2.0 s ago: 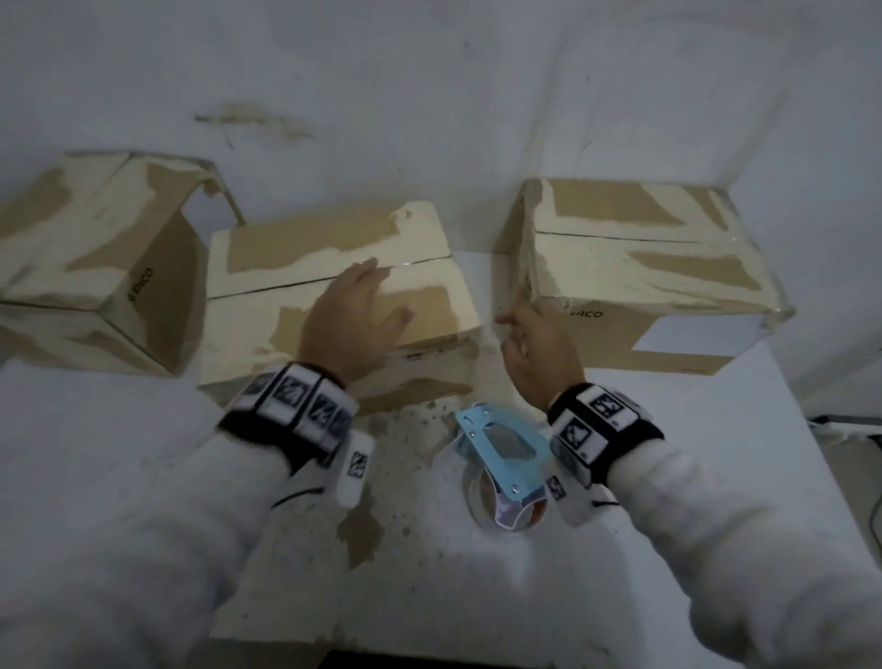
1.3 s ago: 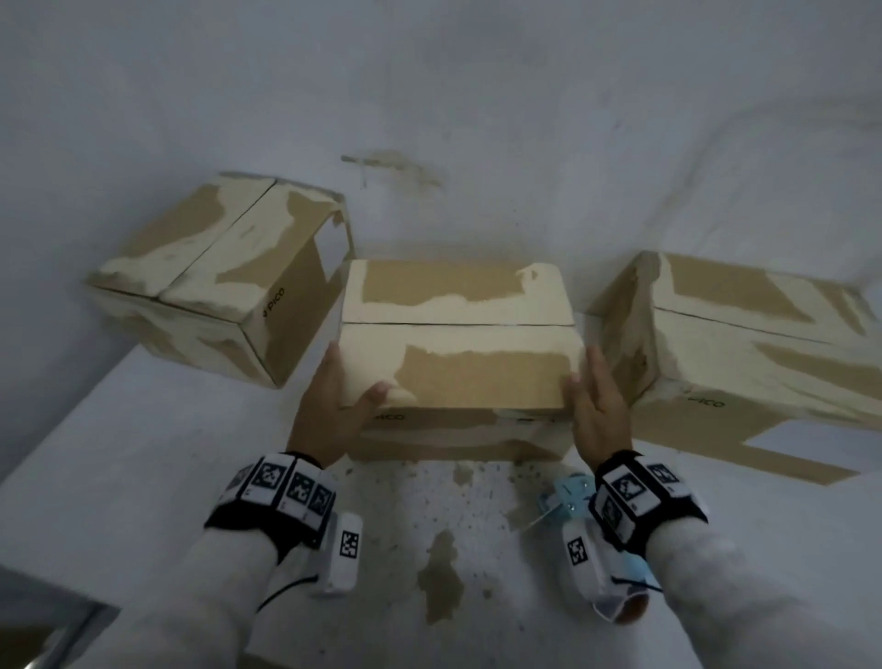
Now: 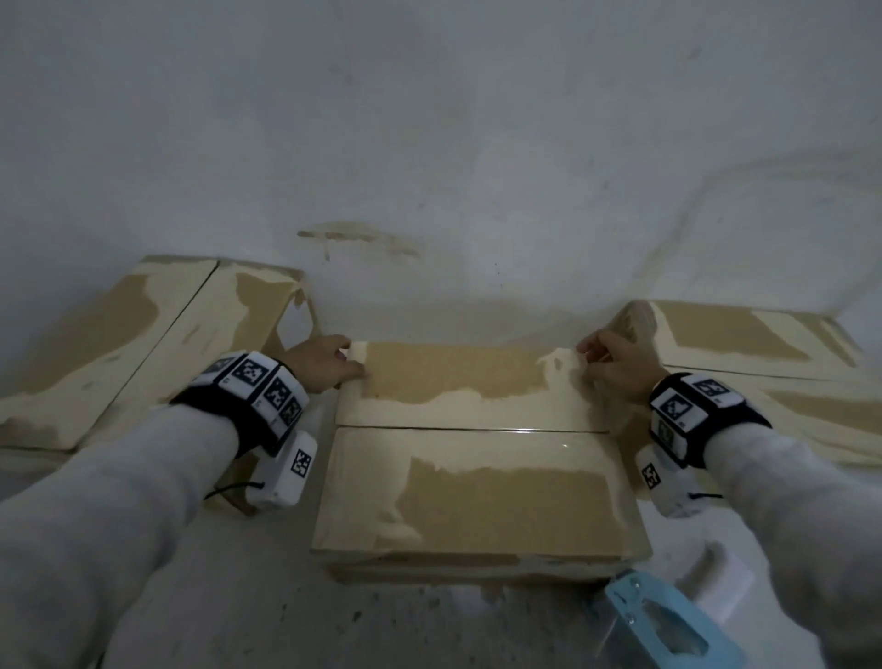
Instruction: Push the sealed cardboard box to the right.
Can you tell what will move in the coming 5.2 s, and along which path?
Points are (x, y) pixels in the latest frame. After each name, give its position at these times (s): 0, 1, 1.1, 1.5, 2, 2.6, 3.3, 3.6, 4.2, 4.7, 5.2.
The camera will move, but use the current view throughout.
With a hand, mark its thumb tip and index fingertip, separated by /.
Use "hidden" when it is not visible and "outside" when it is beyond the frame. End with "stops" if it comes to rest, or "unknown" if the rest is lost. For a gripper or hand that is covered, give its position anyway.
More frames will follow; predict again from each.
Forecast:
cardboard box with torn surface patches: (475, 462) (477, 459) (476, 457) (478, 461) (475, 471) (469, 405) (470, 418) (470, 422) (476, 426) stops
left hand: (369, 366)/(356, 353) (361, 372)/(358, 356) (363, 375)/(357, 353) (363, 372)/(350, 347) (375, 438)/(349, 402) (377, 380)/(370, 359) (331, 444)/(345, 448) (322, 443)/(308, 462) (331, 438)/(334, 443) (345, 432)/(344, 423) (340, 431)/(342, 408)
right hand: (589, 369)/(581, 354) (582, 368)/(578, 361) (582, 371)/(575, 371) (581, 372)/(586, 394) (595, 458)/(579, 441) (580, 402)/(583, 392) (605, 485)/(602, 467) (612, 482)/(630, 497) (621, 482)/(613, 472) (621, 460)/(622, 511) (617, 456)/(602, 456)

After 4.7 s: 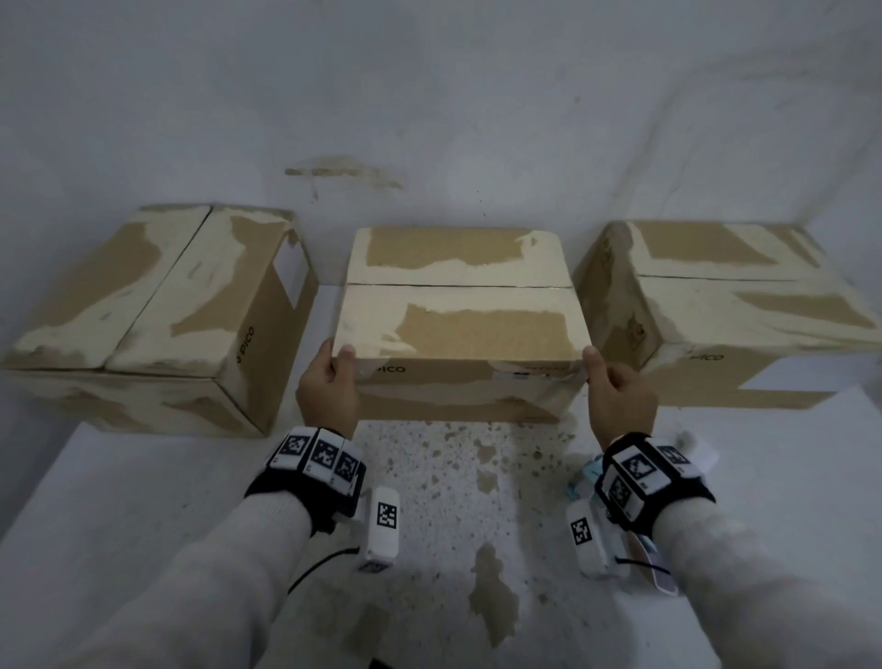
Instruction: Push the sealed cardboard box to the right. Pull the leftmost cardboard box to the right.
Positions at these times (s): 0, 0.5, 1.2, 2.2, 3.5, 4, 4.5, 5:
cardboard box with torn surface patches: (462, 323) (462, 323) (461, 322) (467, 318) (530, 304) stops
cardboard box with torn patches and white label: (176, 317) (176, 317) (176, 317) (176, 317) (176, 317) (198, 316) (211, 325) (253, 381)
left hand: (345, 344)/(344, 342) (340, 345)/(341, 329) (376, 310)/(360, 274) (450, 381)/(435, 286) (427, 357)/(399, 294) (194, 388)/(171, 299) (220, 414)/(202, 326) (338, 441)/(319, 374)
right hand: (594, 352)/(595, 393) (592, 350)/(580, 355) (535, 319)/(554, 295) (488, 372)/(492, 296) (481, 353)/(469, 310) (227, 391)/(215, 333) (260, 387)/(237, 343) (371, 413)/(344, 390)

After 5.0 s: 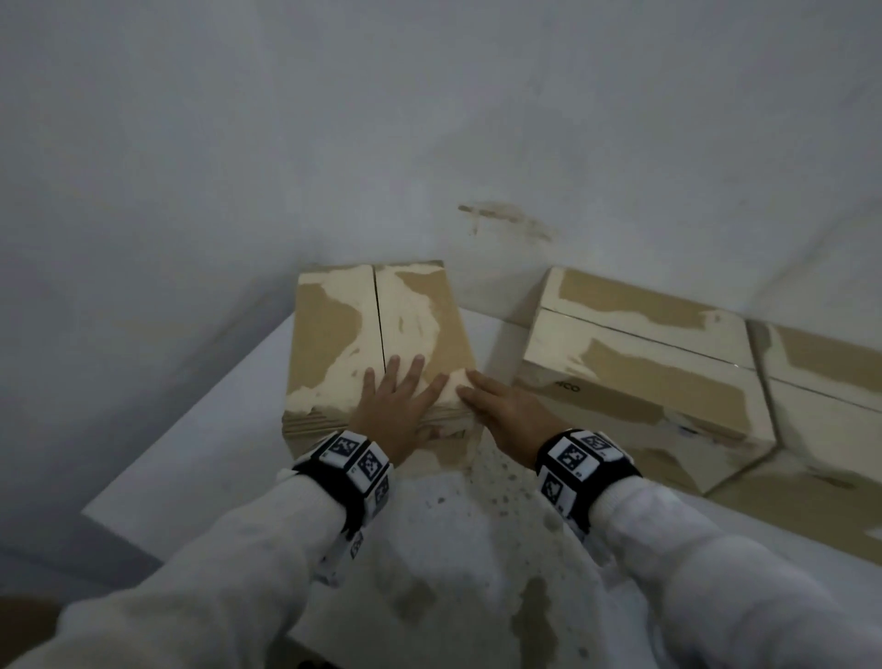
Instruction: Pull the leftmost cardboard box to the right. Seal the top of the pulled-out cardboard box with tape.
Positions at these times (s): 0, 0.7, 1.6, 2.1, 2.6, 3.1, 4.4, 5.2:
cardboard box with torn patches and white label: (379, 361) (408, 415) (380, 389) (387, 369) (403, 411) stops
blue tape dispenser with tape roll: (709, 593) (721, 622) (628, 503) (565, 329) (398, 233) (373, 229) (352, 233) (339, 252)
left hand: (444, 427)/(444, 368) (534, 495)/(508, 431) (496, 456)/(472, 399) (453, 382)/(444, 366) (353, 239)/(381, 285) (350, 254)/(352, 256) (350, 274)/(356, 274) (339, 293)/(347, 298)
right hand: (478, 413)/(459, 388) (722, 608)/(709, 567) (663, 547)/(655, 519) (538, 377)/(545, 377) (404, 302)/(417, 306) (382, 296)/(394, 305) (361, 287)/(368, 284) (356, 306)/(365, 320)

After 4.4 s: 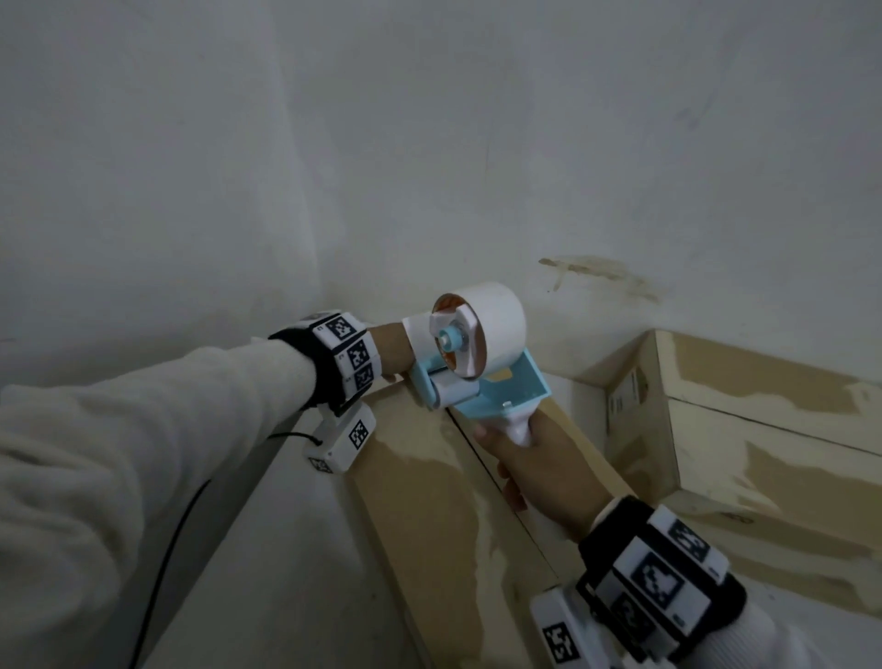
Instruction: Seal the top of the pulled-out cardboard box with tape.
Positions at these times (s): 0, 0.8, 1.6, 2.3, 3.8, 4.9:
cardboard box with torn patches and white label: (482, 517) (482, 517) (484, 509) (447, 450) (461, 453) (453, 451)
blue tape dispenser with tape roll: (480, 359) (462, 380) (574, 514) (585, 512) (702, 647) (658, 603)
left hand: (415, 362)/(415, 354) (403, 388)/(406, 387) (417, 398)/(411, 355) (541, 582)/(454, 473) (564, 556)/(540, 473) (564, 544)/(538, 472)
right hand: (478, 422)/(477, 407) (469, 446)/(480, 461) (572, 600)/(579, 618) (594, 604)/(614, 636) outside outside

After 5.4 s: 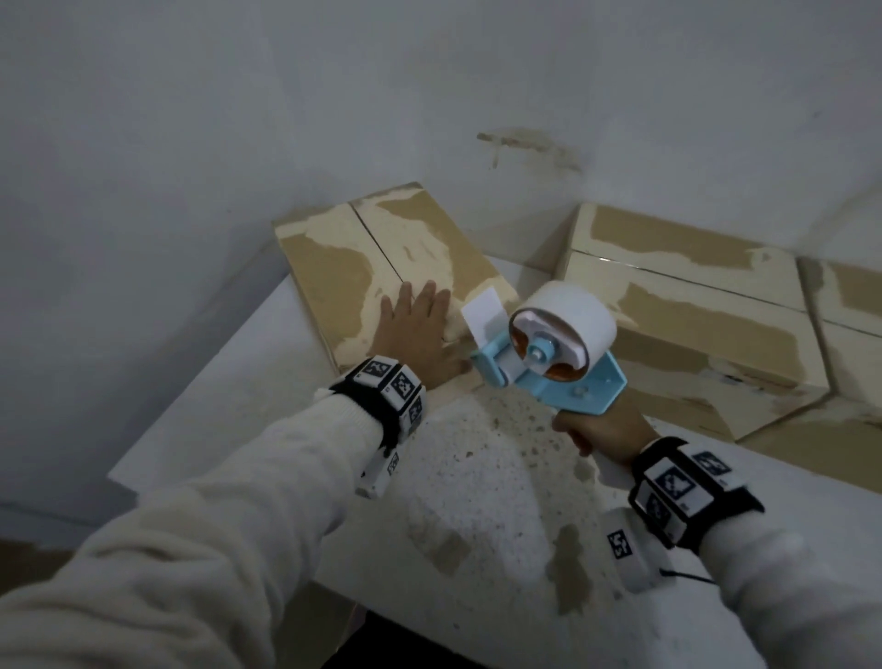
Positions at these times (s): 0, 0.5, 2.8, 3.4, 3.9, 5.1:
cardboard box with torn patches and white label: (390, 290) (378, 303) (416, 299) (412, 291) (402, 286) (389, 285)
blue tape dispenser with tape roll: (554, 352) (512, 254) (337, 286) (349, 293) (457, 363) (469, 376)
left hand: (472, 347)/(443, 289) (358, 367)/(393, 306) (247, 292)/(240, 293) (306, 301)/(276, 258) (343, 310)/(307, 261) (395, 367)/(371, 303)
right hand: (559, 422)/(571, 421) (500, 338)/(519, 345) (345, 352)/(339, 336) (365, 359)/(370, 354) (466, 435)/(473, 428) (483, 449)/(490, 444)

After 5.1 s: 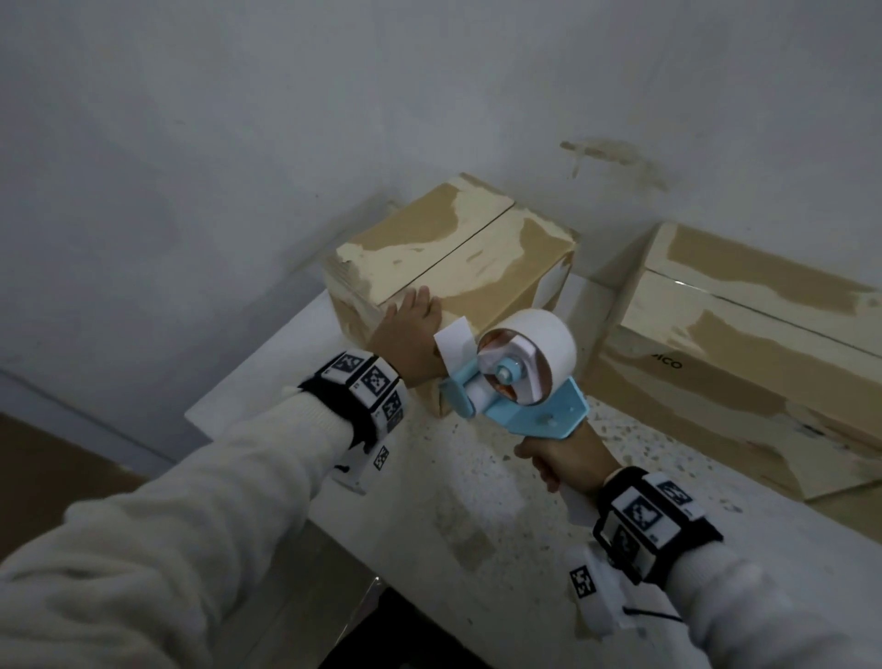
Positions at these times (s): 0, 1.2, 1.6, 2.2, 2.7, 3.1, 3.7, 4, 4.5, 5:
cardboard box with torn patches and white label: (452, 283) (426, 312) (427, 339) (427, 339) (427, 339) (427, 339) (427, 339) (427, 339) (422, 346) (423, 345)
blue tape dispenser with tape roll: (521, 379) (591, 266) (601, 244) (593, 245) (593, 286) (583, 298) (579, 300) (581, 305) (586, 285) (604, 338)
left hand: (449, 360)/(434, 296) (425, 362)/(454, 316) (516, 192)/(519, 260) (529, 228)/(539, 238) (512, 159)/(512, 167) (507, 209)/(504, 215) (505, 225)/(496, 219) (510, 224)/(515, 214) (515, 256)/(511, 227) (512, 277)/(527, 229)
right hand: (524, 454)/(532, 450) (562, 343)/(575, 352) (561, 324)/(575, 328) (549, 310)/(564, 308) (546, 337)/(561, 341) (533, 328)/(553, 336) (526, 336)/(547, 340) (535, 334)/(557, 336) (552, 347)/(565, 338) (573, 407)/(584, 401)

